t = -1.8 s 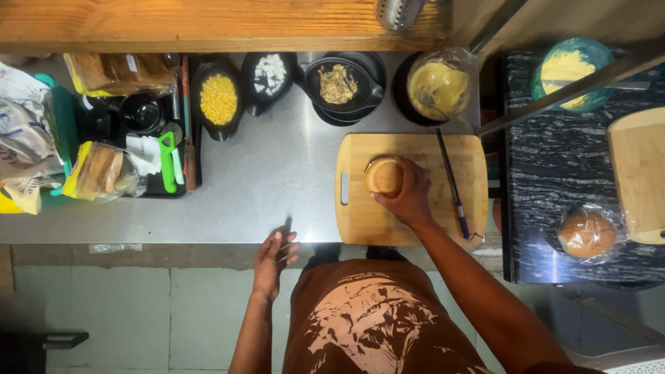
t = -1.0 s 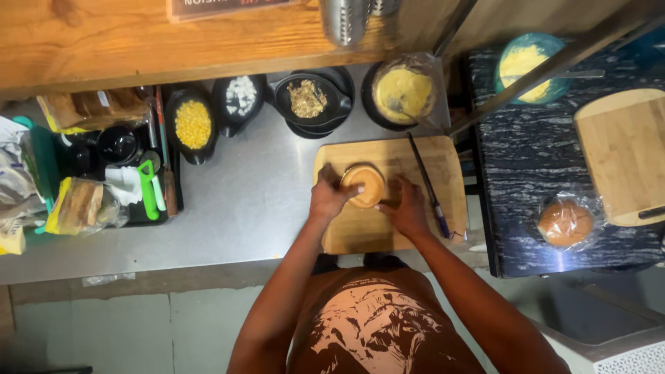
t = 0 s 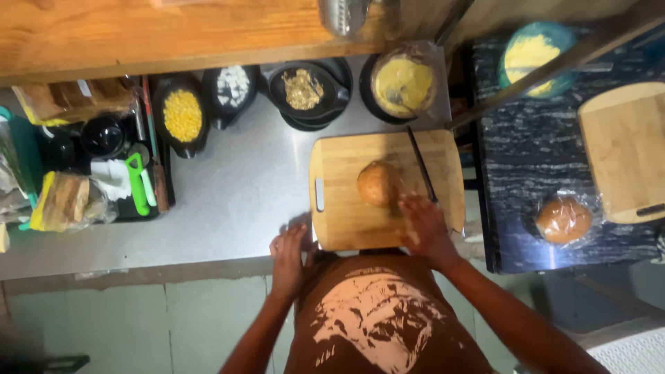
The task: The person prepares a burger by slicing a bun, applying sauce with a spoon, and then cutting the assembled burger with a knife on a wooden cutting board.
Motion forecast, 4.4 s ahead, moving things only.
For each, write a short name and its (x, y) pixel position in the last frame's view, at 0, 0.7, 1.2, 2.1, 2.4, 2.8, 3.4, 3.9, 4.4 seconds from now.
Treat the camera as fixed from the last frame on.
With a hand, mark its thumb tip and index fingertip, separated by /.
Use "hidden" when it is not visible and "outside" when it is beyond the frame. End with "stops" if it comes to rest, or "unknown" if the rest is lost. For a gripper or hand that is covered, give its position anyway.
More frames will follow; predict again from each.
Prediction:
unwrapped burger bun: (378, 184) (378, 184) (383, 180) (387, 184) (383, 182) (381, 185) (390, 169) (378, 193) (376, 187)
long knife with dark blue handle: (426, 178) (426, 178) (423, 184) (427, 185) (425, 185) (428, 167) (438, 192) (435, 194) (417, 195)
left hand: (314, 249)/(304, 224) (349, 227)/(333, 209) (395, 215)/(382, 182) (387, 203)/(378, 192) (407, 241)/(404, 229) (346, 196)/(362, 202) (383, 173)/(372, 173) (372, 193)/(353, 187) (364, 191)/(345, 173)
right hand: (400, 228)/(400, 201) (409, 202)/(425, 180) (429, 211)/(430, 208) (436, 215)/(432, 213) (430, 215)/(434, 208) (429, 203)/(429, 200) (439, 229)/(437, 229) (437, 232)/(436, 229) (426, 231)/(427, 228)

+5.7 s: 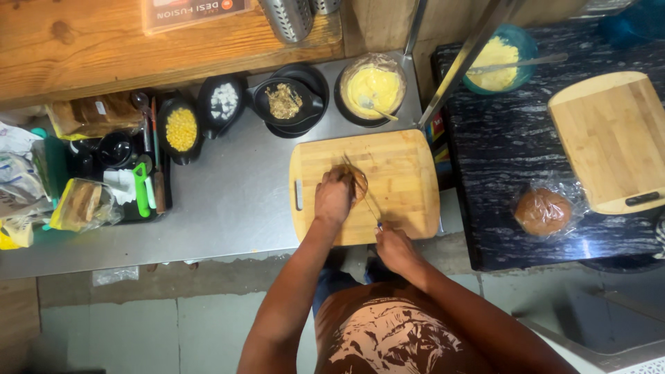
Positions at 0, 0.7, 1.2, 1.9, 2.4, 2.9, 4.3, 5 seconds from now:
long knife with dark blue handle: (368, 201) (367, 200) (366, 202) (368, 208) (366, 207) (373, 223) (358, 206) (356, 208)
right hand: (376, 231)/(381, 231) (374, 229)/(377, 226) (378, 236)/(378, 236) (376, 235)/(379, 239) (374, 241)/(376, 243) (387, 264)/(390, 260) (369, 239)/(377, 240) (364, 245)/(370, 242)

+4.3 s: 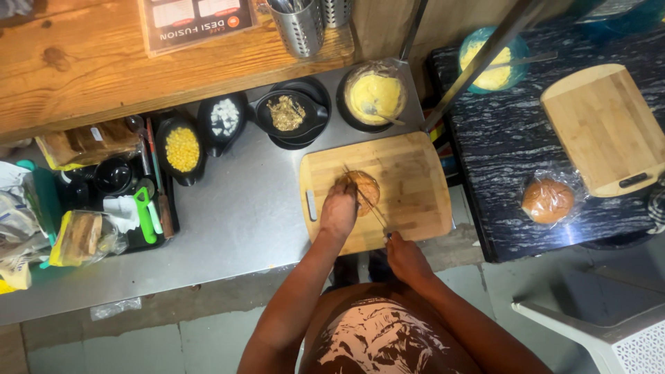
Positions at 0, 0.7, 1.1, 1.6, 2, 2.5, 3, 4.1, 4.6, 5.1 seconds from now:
long knife with dark blue handle: (371, 208) (369, 210) (368, 207) (370, 211) (372, 219) (374, 220) (380, 228) (367, 214) (363, 213) (372, 215)
right hand: (386, 240)/(392, 240) (381, 245)/(386, 243) (380, 246)/(383, 241) (383, 247)/(386, 245) (387, 249)/(388, 246) (391, 255)/(393, 250) (398, 266)/(402, 266) (377, 248)/(382, 245) (375, 249)/(378, 245) (381, 251)/(384, 245)

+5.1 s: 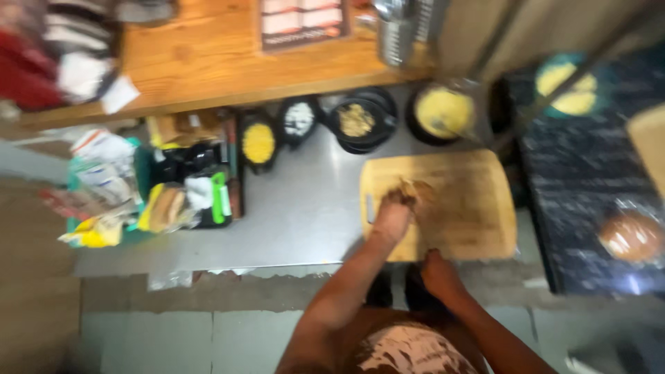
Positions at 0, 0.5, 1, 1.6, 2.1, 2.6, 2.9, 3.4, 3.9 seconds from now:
long knife with dark blue handle: (422, 226) (419, 230) (421, 228) (422, 231) (424, 241) (428, 247) (431, 252) (442, 282) (490, 236)
left hand: (410, 209)/(410, 202) (403, 213)/(408, 199) (404, 222)/(408, 207) (409, 217)/(410, 209) (414, 216)/(411, 208) (418, 215)/(414, 207) (419, 214)/(416, 207) (403, 210)/(408, 200) (380, 233)/(373, 225)
right hand: (427, 263)/(431, 259) (422, 256)/(426, 253) (426, 253)/(431, 258) (426, 259)/(431, 259) (425, 268)/(431, 264) (426, 269)/(433, 268) (432, 276)/(435, 268) (454, 323)/(461, 328) (492, 276)/(499, 275)

